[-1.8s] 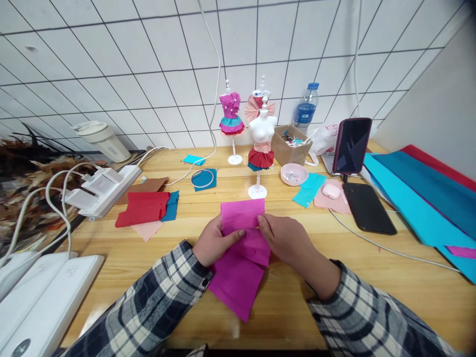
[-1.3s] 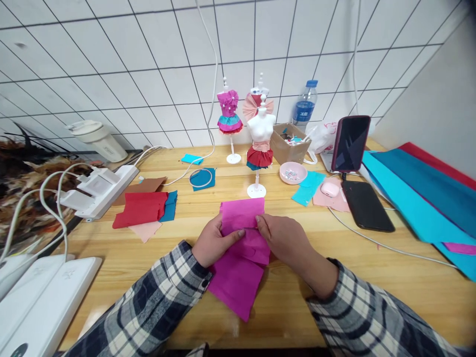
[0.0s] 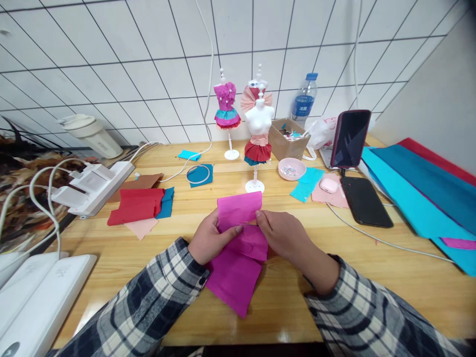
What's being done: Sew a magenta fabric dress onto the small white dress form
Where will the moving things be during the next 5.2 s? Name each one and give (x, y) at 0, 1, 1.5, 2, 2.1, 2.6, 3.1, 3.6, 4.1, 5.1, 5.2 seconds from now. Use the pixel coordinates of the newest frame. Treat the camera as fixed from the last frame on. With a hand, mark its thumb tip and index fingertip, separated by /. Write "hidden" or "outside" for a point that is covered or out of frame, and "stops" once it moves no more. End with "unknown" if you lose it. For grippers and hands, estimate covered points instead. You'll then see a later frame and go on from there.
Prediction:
left hand: (246, 226)/(241, 208) (245, 229)/(241, 206) (247, 233)/(242, 208) (242, 225)/(240, 200) (240, 222)/(235, 197) (241, 224)/(232, 195) (240, 221)/(226, 191) (243, 225)/(230, 192) (244, 227)/(239, 198) (245, 228)/(241, 209) (244, 227)/(242, 210)

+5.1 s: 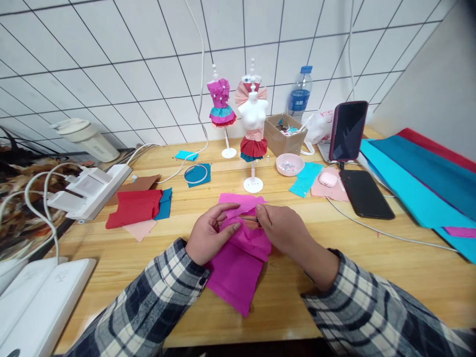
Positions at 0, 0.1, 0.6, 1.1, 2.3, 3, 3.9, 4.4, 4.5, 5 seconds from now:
folded magenta fabric sheet: (238, 267) (238, 267) (238, 266) (237, 267) (239, 271) (240, 272) (243, 276) stops
left hand: (244, 225)/(239, 207) (243, 224)/(240, 208) (238, 222)/(242, 207) (239, 227)/(241, 204) (231, 221)/(236, 198) (233, 220)/(236, 201) (237, 223)/(239, 203) unknown
right hand: (259, 208)/(262, 224) (258, 208)/(261, 224) (255, 211)/(259, 224) (253, 212)/(256, 223) (251, 216)/(259, 230) (250, 218)/(256, 230) stops

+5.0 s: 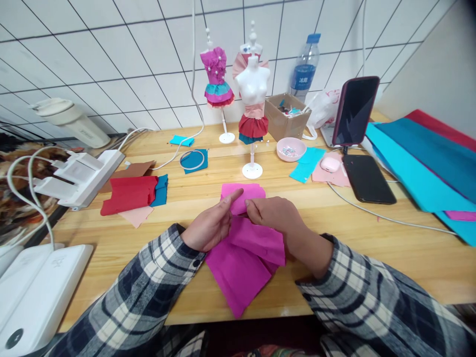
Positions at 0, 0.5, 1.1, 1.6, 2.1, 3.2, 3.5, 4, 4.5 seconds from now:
magenta fabric rectangle: (245, 194) (246, 193) (246, 193) (243, 193) (265, 184) (260, 218) (250, 209) (245, 201) (244, 199)
folded magenta fabric sheet: (243, 262) (244, 263) (244, 263) (244, 265) (262, 259) (171, 197) stops
black thread snips: hidden hidden hidden (265, 187) (291, 184) (288, 188) (290, 183) (295, 175) (295, 175)
left hand: (234, 195)/(246, 190) (228, 194)/(246, 193) (229, 194)/(246, 193) (234, 201)/(247, 193) (252, 282)/(272, 251) (239, 234)/(251, 226) (237, 229)/(245, 219) (231, 231)/(235, 213) (226, 211)/(226, 213)
right hand: (248, 203)/(253, 216) (246, 204)/(252, 217) (246, 203)/(251, 216) (252, 195)/(254, 192) (278, 185)/(282, 189) (282, 196)/(289, 180) (272, 201)/(272, 189) (267, 213)/(258, 216) (264, 208)/(270, 215)

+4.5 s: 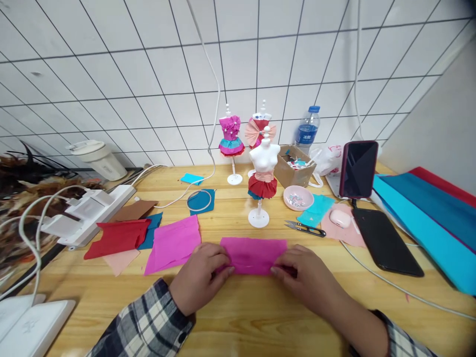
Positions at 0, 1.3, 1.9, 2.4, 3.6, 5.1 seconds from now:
left hand: (233, 268)/(232, 270) (267, 340)/(265, 274) (267, 336)/(261, 270) (268, 333)/(262, 270) (261, 338)/(252, 270) (227, 263)/(229, 262)
right hand: (275, 269)/(282, 279) (279, 266)/(286, 272) (265, 304)/(255, 262) (291, 286)/(279, 254) (273, 315)/(261, 273) (284, 270)/(283, 265)

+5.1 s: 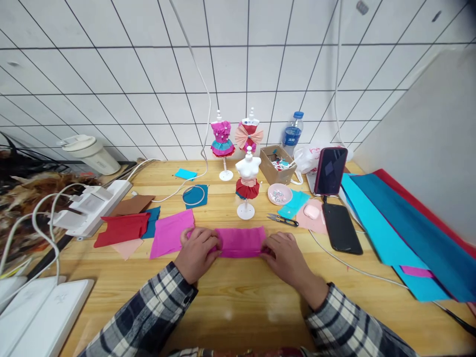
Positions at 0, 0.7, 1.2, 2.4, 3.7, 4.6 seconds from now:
magenta fabric rectangle: (239, 242) (238, 254) (238, 250) (234, 260) (244, 259) (241, 257)
black thread snips: (283, 219) (283, 219) (283, 219) (237, 242) (250, 246) (250, 246)
light blue fabric scrap: (293, 204) (293, 204) (293, 204) (250, 219) (252, 227) (297, 203)
left hand: (218, 249)/(219, 248) (220, 269)/(229, 269) (222, 262)/(229, 259) (225, 266)/(236, 263) (226, 265)/(235, 260) (228, 270)/(236, 262)
right hand: (262, 253)/(262, 249) (260, 263)/(254, 259) (258, 258)/(253, 255) (249, 245)/(242, 242) (259, 220)/(259, 220) (296, 212)/(303, 198)

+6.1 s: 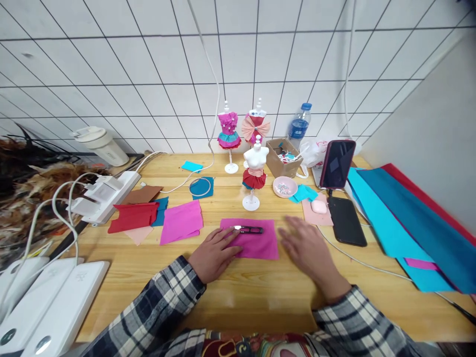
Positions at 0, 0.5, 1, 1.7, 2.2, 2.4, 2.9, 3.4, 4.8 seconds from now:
thin white tape roll: (200, 186) (200, 186) (199, 187) (191, 178) (219, 213) (236, 239) (249, 238) stops
left hand: (232, 256)/(243, 249) (212, 240)/(221, 229) (192, 196)/(195, 198) (191, 186)/(192, 183) (208, 225)/(215, 216) (226, 250)/(233, 242) (241, 253)/(247, 254) (238, 251)/(246, 248) (238, 254)/(245, 253)
right hand: (289, 241)/(282, 232) (303, 231)/(300, 228) (300, 229)/(297, 226) (298, 229)/(294, 227) (280, 230)/(274, 221) (252, 230)/(247, 212) (261, 229)/(255, 225) (256, 242)/(253, 238) (256, 234)/(254, 231)

